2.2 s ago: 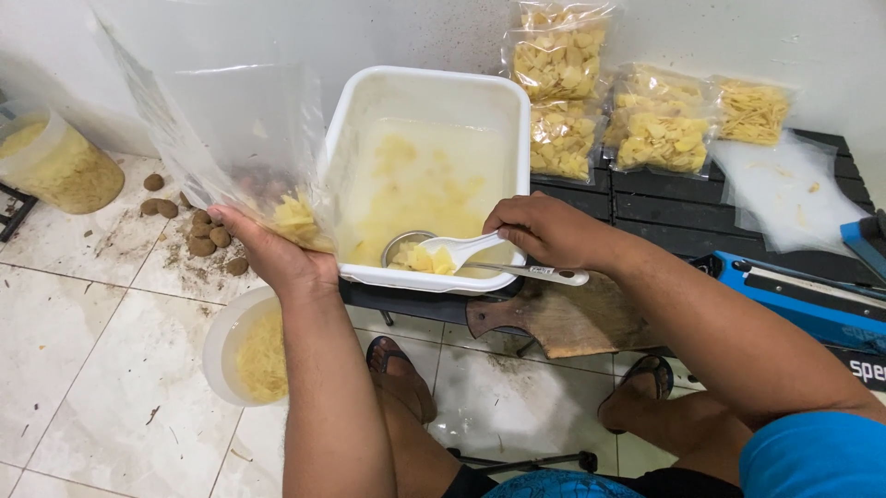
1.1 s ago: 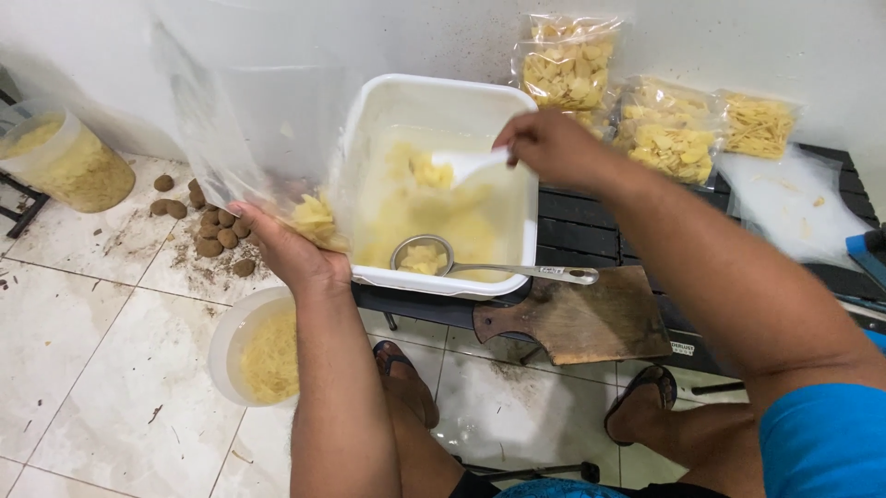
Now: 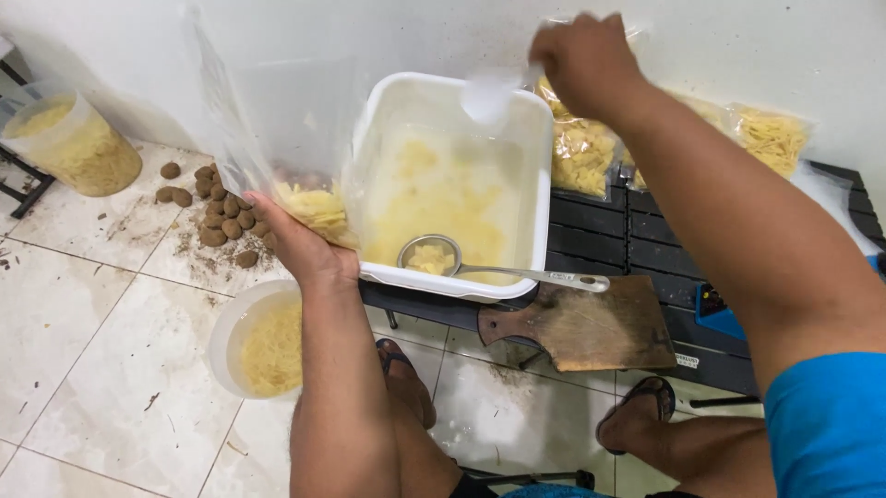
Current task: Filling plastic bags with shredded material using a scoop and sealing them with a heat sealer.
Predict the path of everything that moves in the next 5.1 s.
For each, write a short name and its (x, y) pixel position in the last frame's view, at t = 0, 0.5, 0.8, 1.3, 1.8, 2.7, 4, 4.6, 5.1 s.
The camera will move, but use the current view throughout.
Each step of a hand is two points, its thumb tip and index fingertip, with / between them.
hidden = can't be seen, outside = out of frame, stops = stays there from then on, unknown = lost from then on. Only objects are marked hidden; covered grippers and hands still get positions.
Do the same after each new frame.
white plastic spoon: (498, 91) (515, 122) (514, 125) (513, 139) stops
metal strainer ladle: (485, 270) (485, 270) (485, 270) (480, 268) (472, 236) (457, 165) (440, 255) (486, 207) (505, 231)
left hand: (246, 205)/(285, 182) (248, 199)/(281, 176) (251, 194)/(281, 175) (246, 182)/(276, 173) (245, 180)/(277, 185) (246, 170)/(277, 189) (248, 177)/(278, 183) stops
right hand: (546, 57)/(539, 63) (528, 101)/(528, 98) (508, 137)/(510, 128) (533, 268)/(553, 267) (555, 242)/(537, 233) (513, 177)/(503, 175) (495, 253)/(481, 257) (558, 203)/(542, 207) (565, 220)/(559, 227)

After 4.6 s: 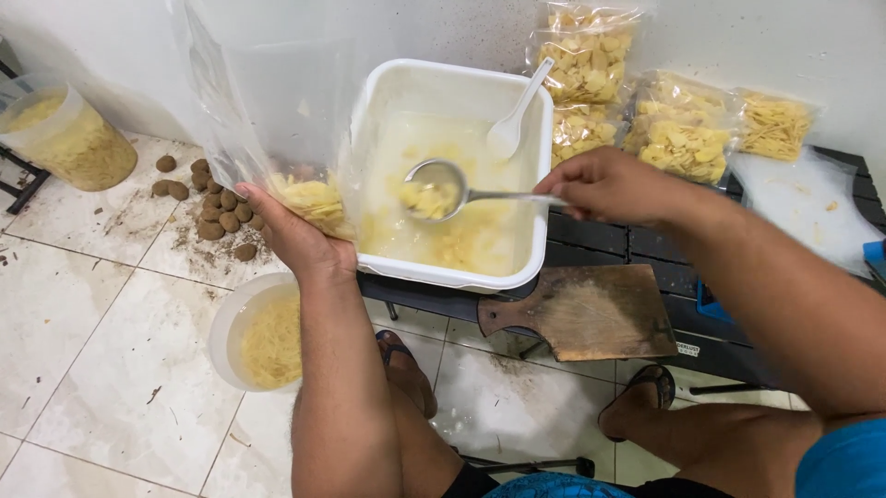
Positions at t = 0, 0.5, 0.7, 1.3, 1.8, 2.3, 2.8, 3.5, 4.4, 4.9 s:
clear plastic bag of potato slices: (274, 122) (272, 121) (276, 118) (280, 114) (290, 109) (300, 112) (284, 105) (234, 122) (254, 116) (254, 114)
metal strainer ladle: (485, 195) (504, 219) (461, 244) (437, 231) (476, 198) (478, 205) (479, 210) (455, 231) (477, 159) (437, 221)
left hand: (238, 165)/(274, 175) (237, 163)/(272, 174) (239, 159)/(274, 171) (241, 168)/(275, 166) (243, 169)/(276, 164) (253, 177)/(276, 161) (247, 169)/(270, 165) (212, 171)/(248, 169) (226, 175)/(259, 167) (223, 175)/(254, 163)
right hand: (558, 190)/(542, 195) (565, 208)/(558, 215) (522, 234)/(512, 244) (505, 224)/(492, 231) (552, 217)/(532, 211) (554, 226)/(537, 221) (551, 229)/(535, 226) (523, 236)/(506, 238) (518, 172)/(510, 171) (494, 219)/(482, 225)

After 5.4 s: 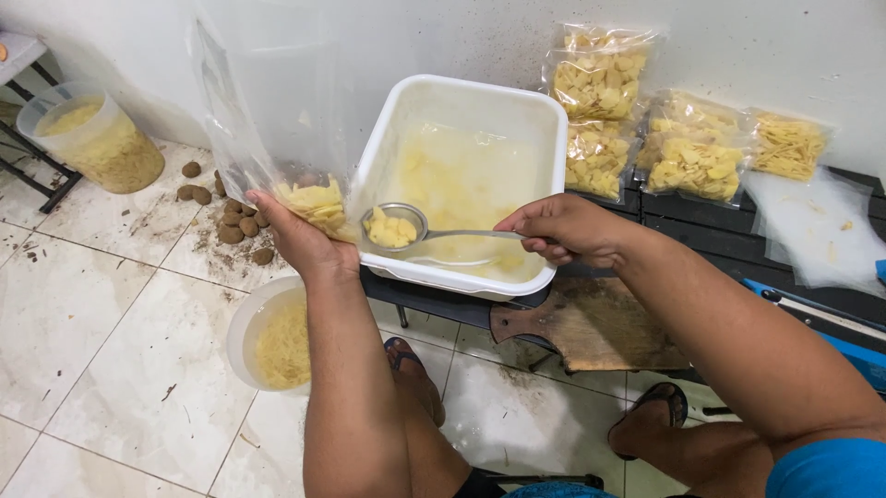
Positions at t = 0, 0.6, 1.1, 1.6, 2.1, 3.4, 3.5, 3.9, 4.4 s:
metal strainer ladle: (446, 232) (505, 193) (505, 202) (518, 209) (513, 228) (525, 230) (519, 242) stops
right hand: (522, 229)/(507, 234) (571, 220)/(556, 213) (574, 230)/(557, 224) (588, 237)/(572, 232) (590, 246)/(574, 245) (604, 247)/(590, 249) (603, 251)/(590, 254) stops

